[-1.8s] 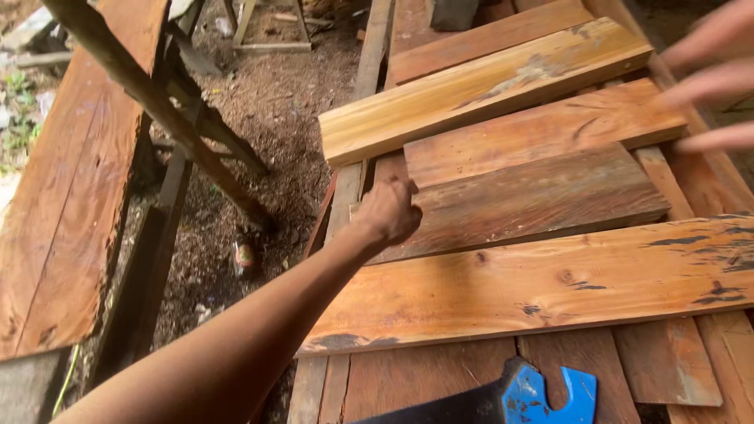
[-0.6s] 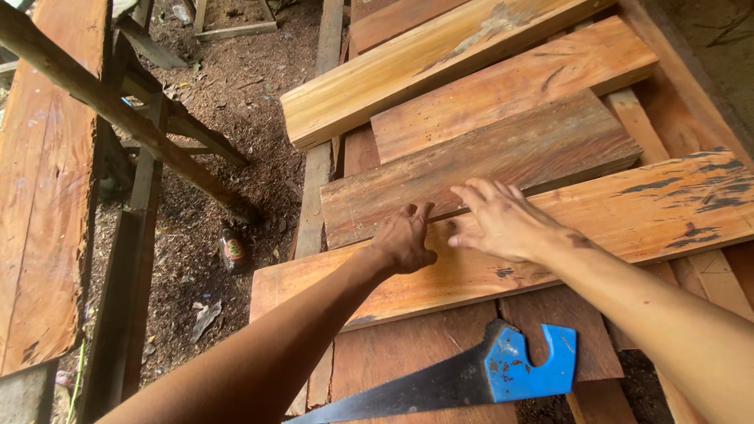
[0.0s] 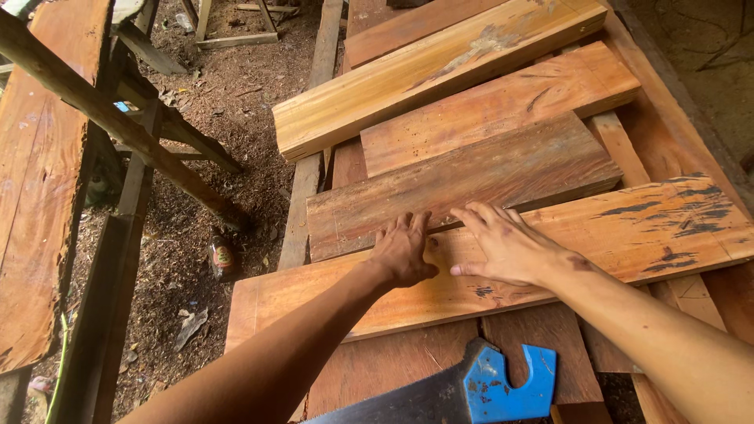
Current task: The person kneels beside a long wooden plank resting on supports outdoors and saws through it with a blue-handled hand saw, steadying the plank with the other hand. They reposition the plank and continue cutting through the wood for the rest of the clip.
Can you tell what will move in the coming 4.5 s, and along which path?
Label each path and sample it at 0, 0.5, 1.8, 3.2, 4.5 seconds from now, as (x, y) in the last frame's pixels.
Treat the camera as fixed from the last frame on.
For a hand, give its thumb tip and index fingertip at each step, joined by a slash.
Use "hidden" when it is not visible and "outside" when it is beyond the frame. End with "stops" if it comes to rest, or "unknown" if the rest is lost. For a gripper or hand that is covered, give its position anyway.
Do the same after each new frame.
long orange plank with black marks: (488, 264) (488, 264) (488, 264) (519, 235) (104, 330)
left hand: (437, 273)/(422, 208) (452, 273)/(435, 204) (454, 251)/(422, 207) (440, 316)/(456, 221) (152, 418)/(116, 308)
right hand: (454, 271)/(456, 205) (495, 298)/(478, 209) (574, 221)/(615, 232) (577, 213)/(566, 228) (235, 235)/(256, 238)

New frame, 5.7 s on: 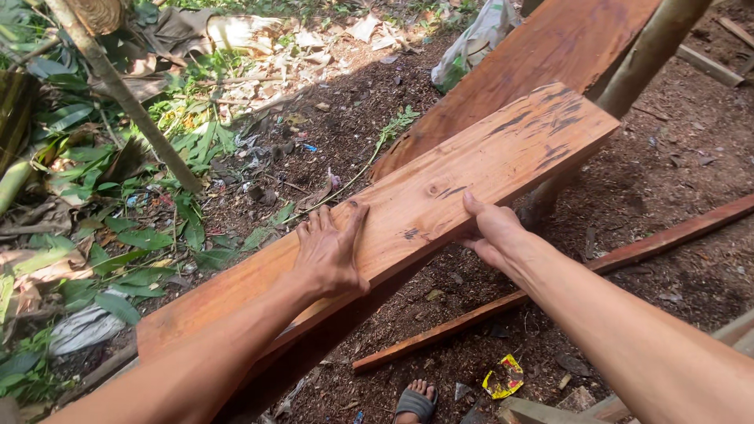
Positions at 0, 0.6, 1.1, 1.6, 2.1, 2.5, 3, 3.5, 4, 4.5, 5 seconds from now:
long orange plank with black marks: (398, 217) (351, 243) (342, 252) (331, 254) (517, 287) stops
left hand: (362, 292)/(362, 201) (331, 313)/(323, 228) (326, 316)/(314, 235) (367, 263)/(360, 236) (442, 244)/(436, 238) (515, 276)/(504, 264) (605, 366)/(593, 347) outside outside outside outside
right hand: (468, 194)/(463, 201) (438, 203)/(437, 212) (440, 203)/(442, 208) (463, 213)/(455, 209) (498, 240)/(489, 243) (572, 285)/(564, 288) (681, 413)/(673, 405) outside outside outside outside

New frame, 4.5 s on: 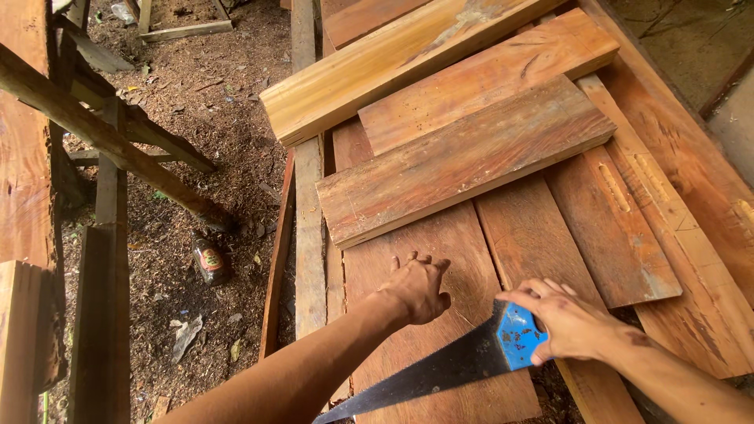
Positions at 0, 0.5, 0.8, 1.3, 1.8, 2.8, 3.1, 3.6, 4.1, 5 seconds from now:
blue-handled hand saw: (465, 359) (464, 359) (459, 357) (444, 349) (382, 298) (159, 311) (166, 278) (135, 287) outside outside
left hand: (445, 295)/(445, 258) (441, 311)/(440, 272) (419, 313)/(422, 276) (392, 320)/(390, 283) (358, 318)/(356, 285) (165, 347)/(116, 295) (106, 355)/(65, 307) (90, 350)/(57, 302) (73, 330)/(38, 308) (34, 323)/(27, 326)
right hand: (540, 364)/(499, 296) (539, 376)/(497, 303) (530, 364)/(500, 302) (528, 324)/(491, 297) (457, 313)/(441, 286) (227, 308)/(231, 282) (233, 276)/(244, 256) (202, 277)/(223, 263) (63, 313)/(82, 297) (35, 305)/(47, 284)

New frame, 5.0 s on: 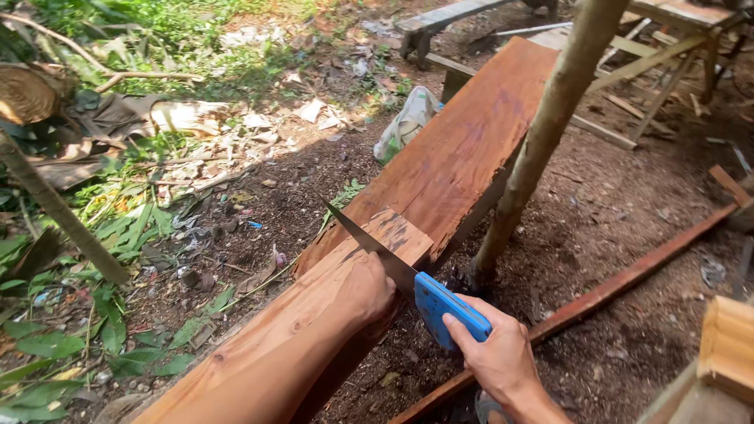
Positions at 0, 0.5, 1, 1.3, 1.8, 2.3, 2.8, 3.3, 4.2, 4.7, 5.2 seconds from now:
long orange plank with black marks: (257, 347) (257, 347) (257, 347) (274, 373) (275, 373) (303, 372) (295, 389) (290, 388) (280, 386) (270, 384) (271, 386)
blue-handled hand saw: (403, 276) (419, 249) (414, 256) (410, 258) (409, 262) (414, 289) (419, 276) (422, 263) (409, 247) (411, 244) (408, 249)
left hand: (385, 275)/(373, 265) (374, 248)/(374, 248) (364, 256)/(355, 250) (377, 262)/(346, 233) (387, 303)/(347, 237) (408, 323)/(368, 252) (413, 322)/(367, 253) (400, 307)/(359, 244) (384, 290)/(343, 230) (378, 286)/(328, 233) (375, 287)/(325, 234)
right hand: (444, 317)/(450, 298) (462, 296)/(463, 272) (458, 296)/(457, 271) (454, 311)/(451, 270) (454, 306)/(449, 279) (458, 322)/(454, 299) (461, 318)/(457, 293) (456, 305)/(455, 288) (447, 282)/(443, 265) (444, 275)/(436, 266) (440, 280)/(435, 268)

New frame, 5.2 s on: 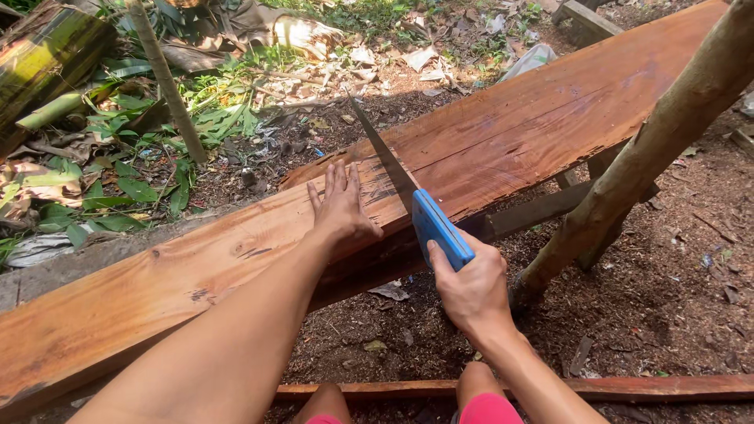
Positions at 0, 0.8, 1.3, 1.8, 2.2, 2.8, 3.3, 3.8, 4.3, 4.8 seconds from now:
long orange plank with black marks: (194, 271) (194, 275) (198, 283) (197, 280) (193, 281) (194, 278) (184, 279) (179, 277) (174, 272) (165, 267)
blue-handled hand saw: (408, 192) (408, 183) (406, 187) (403, 183) (405, 181) (408, 188) (394, 195) (391, 188) (391, 189) (384, 189)
left hand: (379, 239)/(349, 162) (379, 235)/(347, 160) (378, 240)/(346, 164) (377, 238)/(348, 165) (374, 241)/(348, 165) (375, 196)/(351, 163) (355, 166)/(344, 172) (353, 160)/(346, 169) (353, 159)/(344, 166) (349, 149)/(336, 160)
right hand: (432, 244)/(436, 230) (433, 233)/(434, 224) (433, 243)/(435, 227) (431, 237)/(432, 223) (430, 236)/(431, 226) (432, 245)/(440, 221) (424, 257)/(432, 219) (423, 234)/(424, 221) (422, 238)/(423, 234) (413, 234)/(416, 236)

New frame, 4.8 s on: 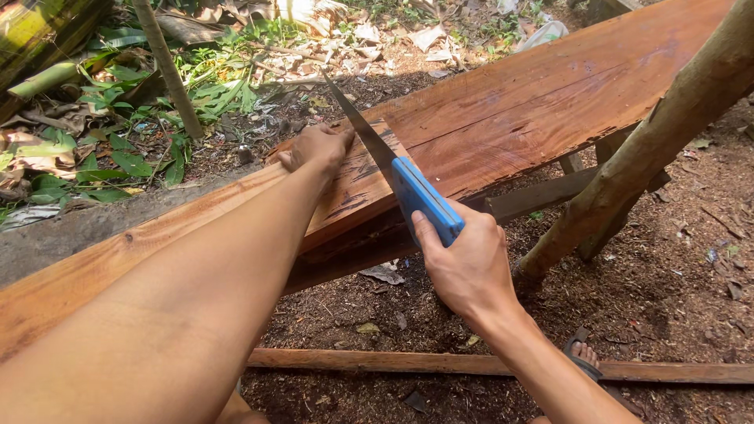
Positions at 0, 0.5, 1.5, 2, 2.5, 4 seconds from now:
blue-handled hand saw: (388, 165) (388, 162) (391, 171) (394, 173) (397, 175) (399, 180)
right hand: (416, 213)/(420, 217) (420, 213)/(422, 211) (426, 229)/(426, 218) (427, 231)/(427, 215) (428, 234)/(432, 211) (432, 242)/(439, 214)

